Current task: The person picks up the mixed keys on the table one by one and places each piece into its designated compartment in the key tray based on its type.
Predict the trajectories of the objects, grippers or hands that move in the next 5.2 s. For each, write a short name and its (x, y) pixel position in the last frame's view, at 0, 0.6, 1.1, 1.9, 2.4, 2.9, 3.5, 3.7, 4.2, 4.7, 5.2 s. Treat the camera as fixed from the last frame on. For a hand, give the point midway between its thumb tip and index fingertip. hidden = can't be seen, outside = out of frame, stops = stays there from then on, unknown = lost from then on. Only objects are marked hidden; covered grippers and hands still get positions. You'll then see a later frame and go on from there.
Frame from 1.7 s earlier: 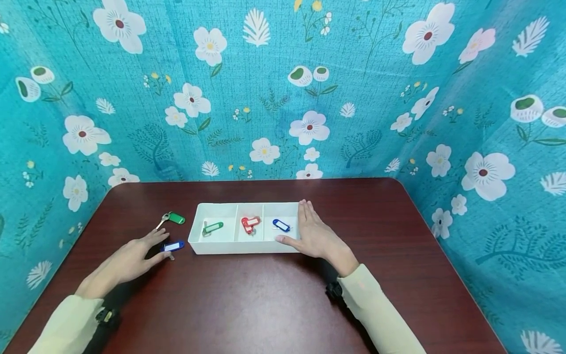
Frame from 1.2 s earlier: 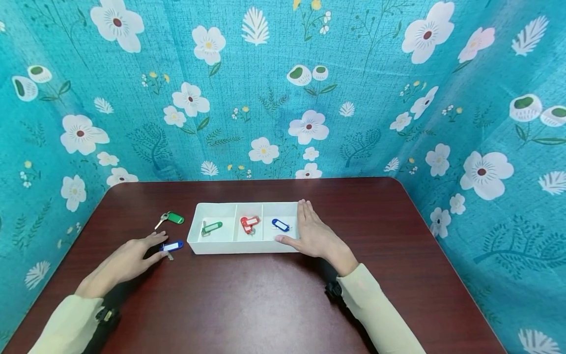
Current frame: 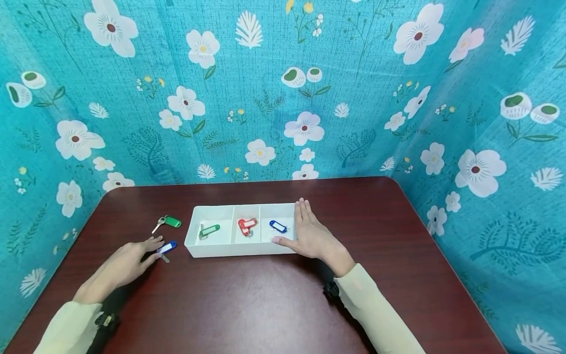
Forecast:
key with blue tag: (167, 250) (165, 249) (163, 251) (162, 250) (165, 259) (171, 253) (174, 250) (175, 250) (175, 247) (176, 248) (181, 241)
left hand: (166, 251) (162, 251) (159, 255) (157, 257) (164, 252) (169, 249) (173, 246) (172, 245) (173, 242) (176, 243) (180, 236)

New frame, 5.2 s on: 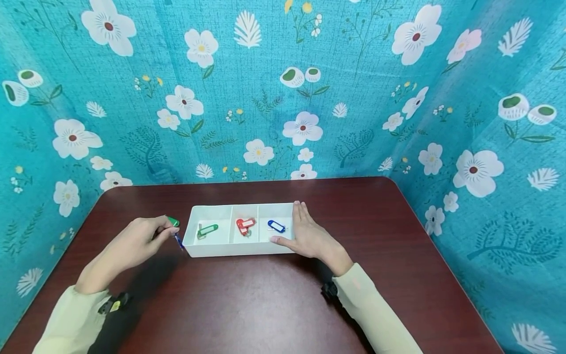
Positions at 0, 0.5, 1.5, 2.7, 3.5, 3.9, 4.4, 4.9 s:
key with blue tag: (179, 241) (182, 234) (200, 226) (227, 214) (241, 211) (250, 211) (260, 213) (269, 216)
left hand: (178, 236) (182, 229) (198, 221) (227, 210) (243, 204) (251, 205) (262, 207) (271, 210)

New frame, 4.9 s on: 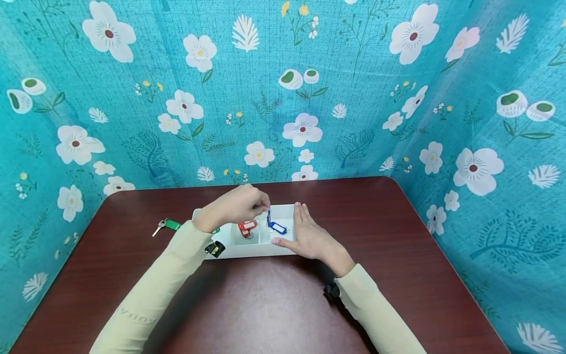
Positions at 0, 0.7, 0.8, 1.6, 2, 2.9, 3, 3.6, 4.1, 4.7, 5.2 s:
key with blue tag: (269, 217) (281, 217) (284, 217) (286, 214) (290, 216) (287, 222) stops
left hand: (271, 211) (284, 212) (285, 212) (289, 208) (292, 209) (291, 212) (289, 212) (292, 215) (287, 212) (274, 211) (263, 212)

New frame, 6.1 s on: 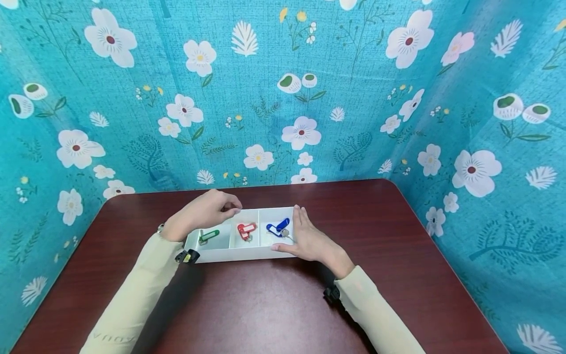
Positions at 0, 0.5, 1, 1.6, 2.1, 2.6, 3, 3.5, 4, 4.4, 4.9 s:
left hand: (244, 213) (228, 214) (205, 215) (191, 219) (184, 224) (178, 224) (177, 224) (173, 220) stops

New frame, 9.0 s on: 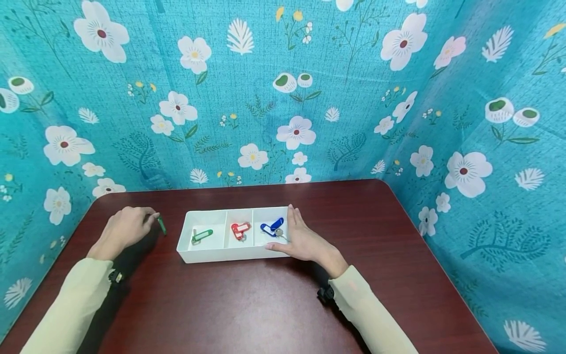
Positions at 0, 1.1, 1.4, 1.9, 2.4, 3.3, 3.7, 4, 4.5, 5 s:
key with green tag: (161, 224) (162, 222) (164, 220) (168, 217) (175, 215) (187, 213) (195, 210) (202, 209) (207, 209) (211, 209)
left hand: (159, 217) (158, 216) (160, 213) (165, 210) (172, 209) (185, 206) (195, 203) (202, 203) (207, 203) (212, 204)

